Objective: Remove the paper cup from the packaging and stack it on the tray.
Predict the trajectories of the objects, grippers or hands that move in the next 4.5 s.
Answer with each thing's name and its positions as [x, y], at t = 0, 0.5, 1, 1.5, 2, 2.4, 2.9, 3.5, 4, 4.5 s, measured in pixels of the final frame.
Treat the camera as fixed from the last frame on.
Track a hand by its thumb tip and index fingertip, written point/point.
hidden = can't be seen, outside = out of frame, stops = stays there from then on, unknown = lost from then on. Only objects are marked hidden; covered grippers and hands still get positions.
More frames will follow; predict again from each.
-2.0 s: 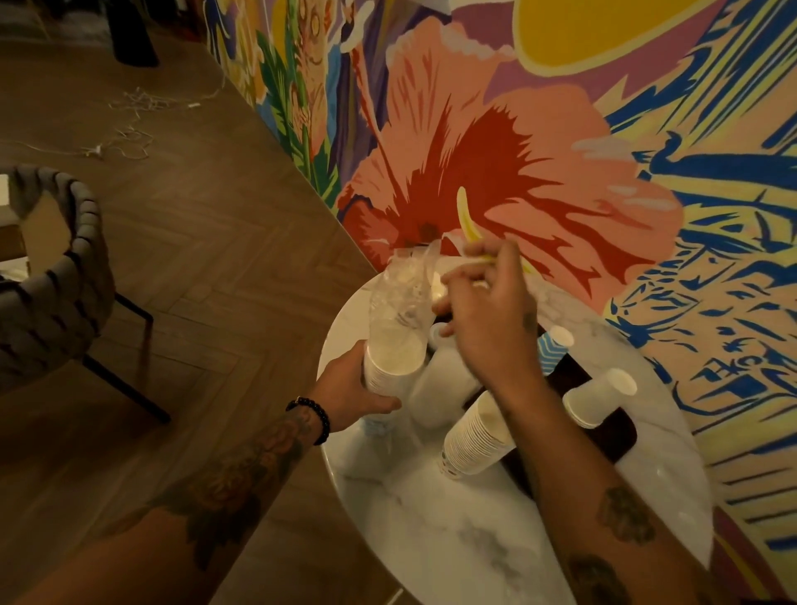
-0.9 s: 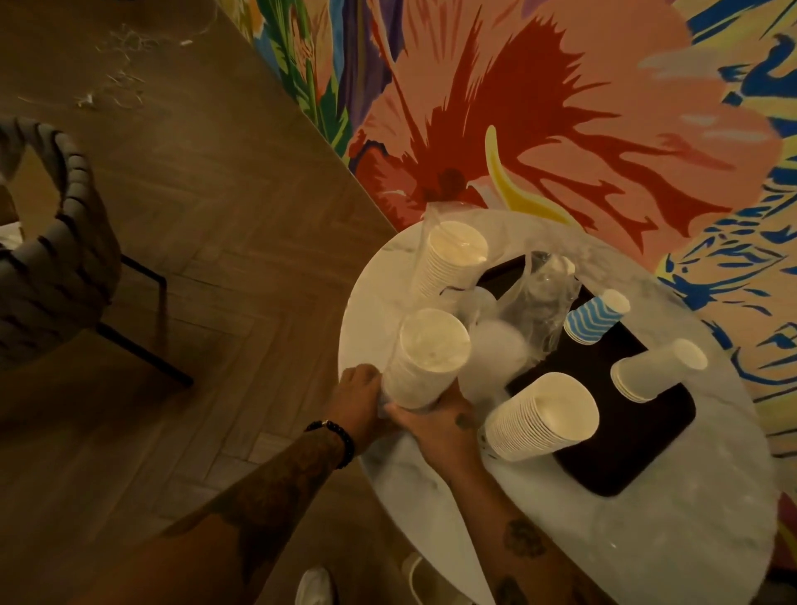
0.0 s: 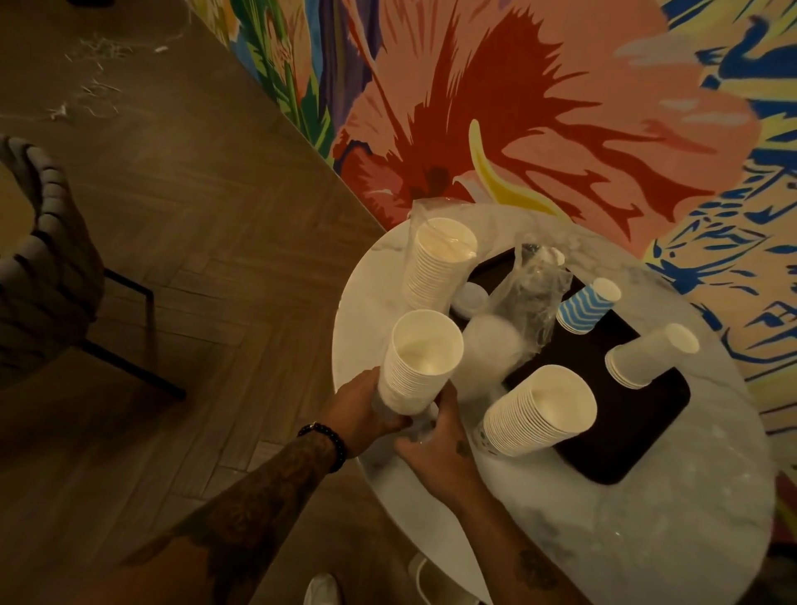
stack of blue-striped paper cups: [417, 367] [415, 361] [417, 365] [408, 366] [531, 513] outside [654, 487] [619, 489] stops
clear printed plastic cup sleeve: [413, 422] [390, 405] [389, 410] [377, 428] [456, 572] outside outside outside outside outside
left hand: [414, 423]/[401, 379] [423, 415]/[410, 361] [406, 408]/[400, 392] [419, 452]/[390, 385] [497, 592]/[471, 522] outside outside outside outside/[554, 604] outside/[445, 568]
right hand: [390, 437]/[427, 368] [380, 396]/[427, 348] [372, 415]/[417, 363] [368, 408]/[415, 357] outside/[538, 495] outside/[743, 564] [598, 526]/[624, 462] [588, 535]/[634, 469] outside outside

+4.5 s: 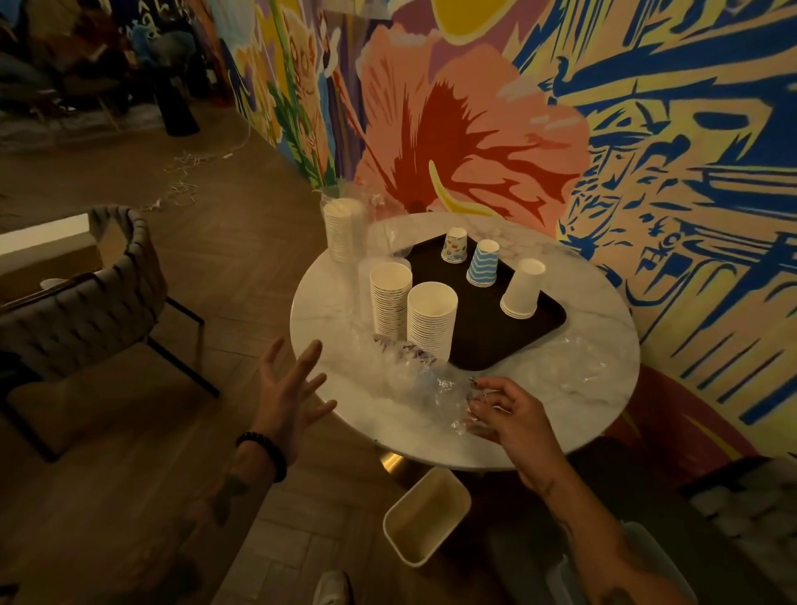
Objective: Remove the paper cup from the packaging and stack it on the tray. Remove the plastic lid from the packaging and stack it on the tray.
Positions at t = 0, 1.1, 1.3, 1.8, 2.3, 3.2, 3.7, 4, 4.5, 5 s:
clear printed plastic cup sleeve: [411, 380] [433, 400] [446, 403] [488, 408] [533, 371] [521, 390] [518, 382] [549, 371] stops
left hand: [321, 347]/[287, 336] [294, 362]/[304, 378] [308, 372]/[315, 373] [353, 405]/[349, 396] [447, 395]/[442, 374] [466, 424]/[449, 396] [463, 407]/[431, 383] [392, 368]/[376, 363] [261, 314]/[259, 309] [279, 249]/[276, 239]
right hand: [473, 404]/[472, 384] [583, 391]/[580, 381] [600, 391]/[600, 380] [682, 398]/[682, 381] [672, 325]/[657, 319] [558, 362]/[569, 339] [558, 339]/[570, 317] [521, 326]/[529, 309] [364, 261]/[374, 243] [298, 239]/[319, 218]

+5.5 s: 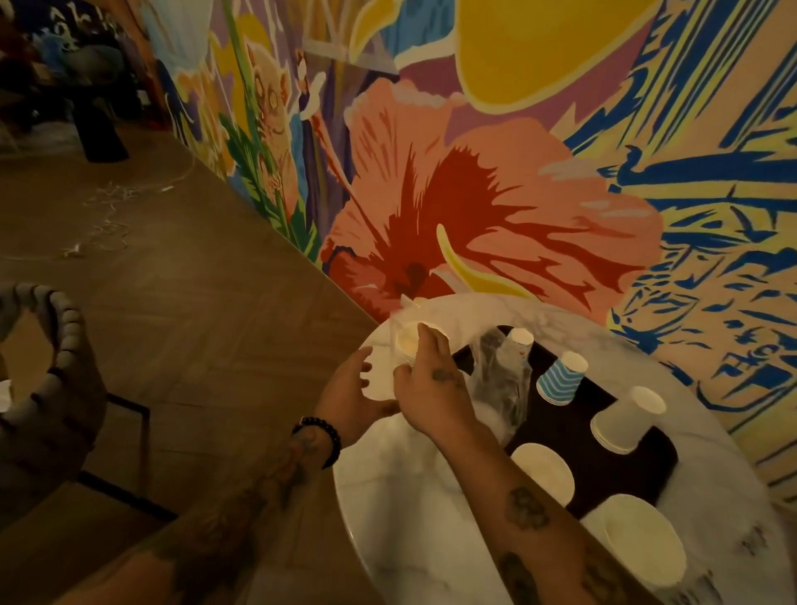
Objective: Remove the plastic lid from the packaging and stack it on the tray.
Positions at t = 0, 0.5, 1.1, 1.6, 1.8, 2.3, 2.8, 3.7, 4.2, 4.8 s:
stack of white paper cups: [401, 354] [431, 364] [422, 381] [416, 380] [419, 372] [404, 324] [408, 329] [393, 358] stops
clear plastic cup sleeve: [398, 343] [413, 374] [402, 413] [386, 416] [379, 401] [363, 400] [340, 390] [297, 334] [276, 358] outside
left hand: [404, 405]/[372, 347] [426, 389]/[419, 350] [406, 427]/[405, 390] [391, 424]/[389, 408] [385, 412]/[390, 377] [350, 376]/[363, 362] [322, 378]/[323, 362] [288, 343]/[294, 342] [275, 379]/[280, 365] outside/[299, 476]
right hand: [405, 358]/[420, 316] [407, 357]/[411, 357] [390, 375]/[405, 366] [371, 377]/[439, 329] [361, 369]/[445, 345] [363, 336]/[417, 307] [362, 337]/[422, 321] [358, 391]/[407, 375] [298, 451]/[347, 413] outside

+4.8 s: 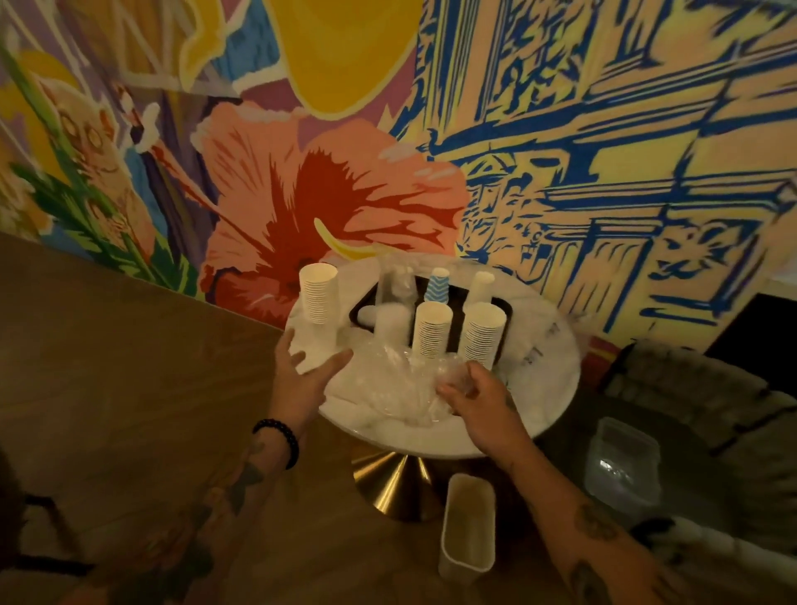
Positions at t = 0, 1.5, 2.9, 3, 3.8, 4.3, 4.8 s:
clear plastic cup sleeve: [392, 380] [570, 355] [525, 379] [523, 379] [511, 389] stops
left hand: [347, 352]/[298, 329] [563, 351]/[540, 324] [553, 383]/[519, 354] [553, 384]/[518, 358] [542, 354]/[514, 341] [537, 326]/[524, 329] [409, 305]/[404, 297]
right hand: [436, 383]/[443, 375] [640, 338]/[665, 322] [535, 346]/[532, 332] [534, 346]/[530, 329] [535, 329]/[530, 314] [493, 297]/[485, 284] [433, 252]/[421, 248]

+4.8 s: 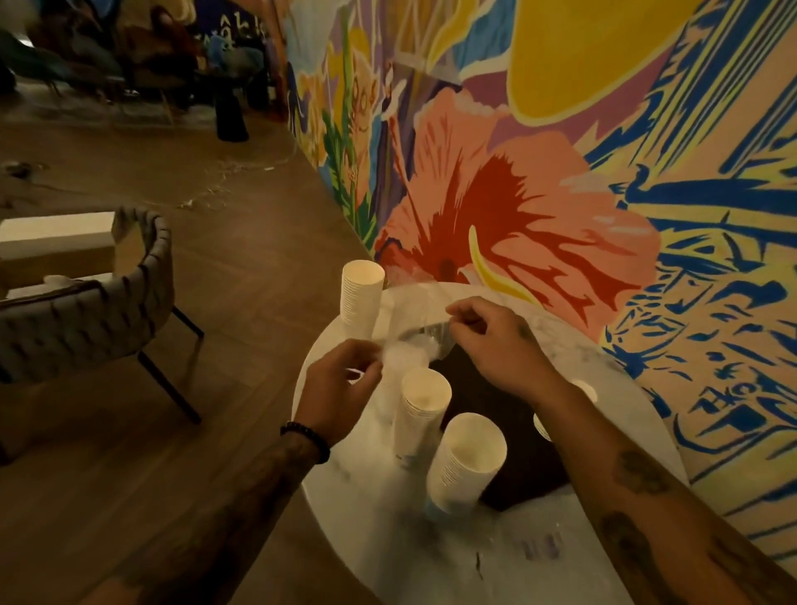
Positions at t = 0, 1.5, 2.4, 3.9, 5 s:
clear bag of plastic lids: [401, 368] [358, 378] [354, 383] [358, 388] [349, 400]
left hand: [380, 365]/[381, 352] [349, 406]/[359, 356] [348, 415]/[352, 380] [350, 413]/[353, 369] [337, 433]/[347, 386]
right hand: [450, 321]/[446, 306] [331, 373]/[349, 341] [324, 371]/[346, 343] [349, 366]/[356, 349] [330, 380]/[350, 360]

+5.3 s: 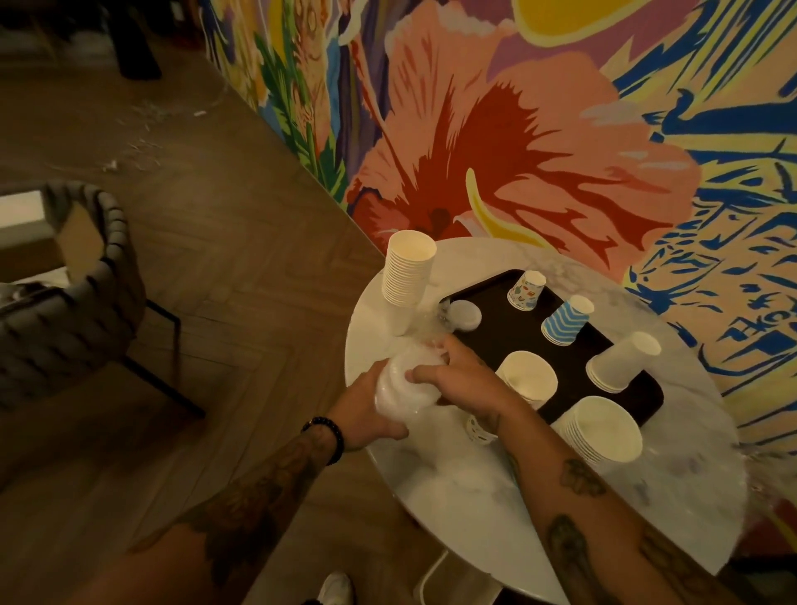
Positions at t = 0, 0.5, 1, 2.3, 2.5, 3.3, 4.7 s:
clear bag of plastic lids: [406, 384] [361, 363] [328, 351] [266, 285] [274, 286] [257, 302] [279, 296]
translucent plastic lid: hidden hidden [338, 339] [440, 360] [430, 356] [362, 300] hidden
left hand: [410, 435]/[403, 366] [366, 412]/[365, 361] [314, 388]/[346, 349] [260, 301]/[284, 281] [270, 304]/[291, 279] [273, 288]/[288, 279] [268, 294]/[289, 277]
right hand: [407, 368]/[418, 341] [364, 343]/[373, 332] [344, 330]/[347, 327] [403, 367]/[437, 354] [405, 356]/[433, 353] [263, 295]/[275, 263] [311, 272]/[307, 265]

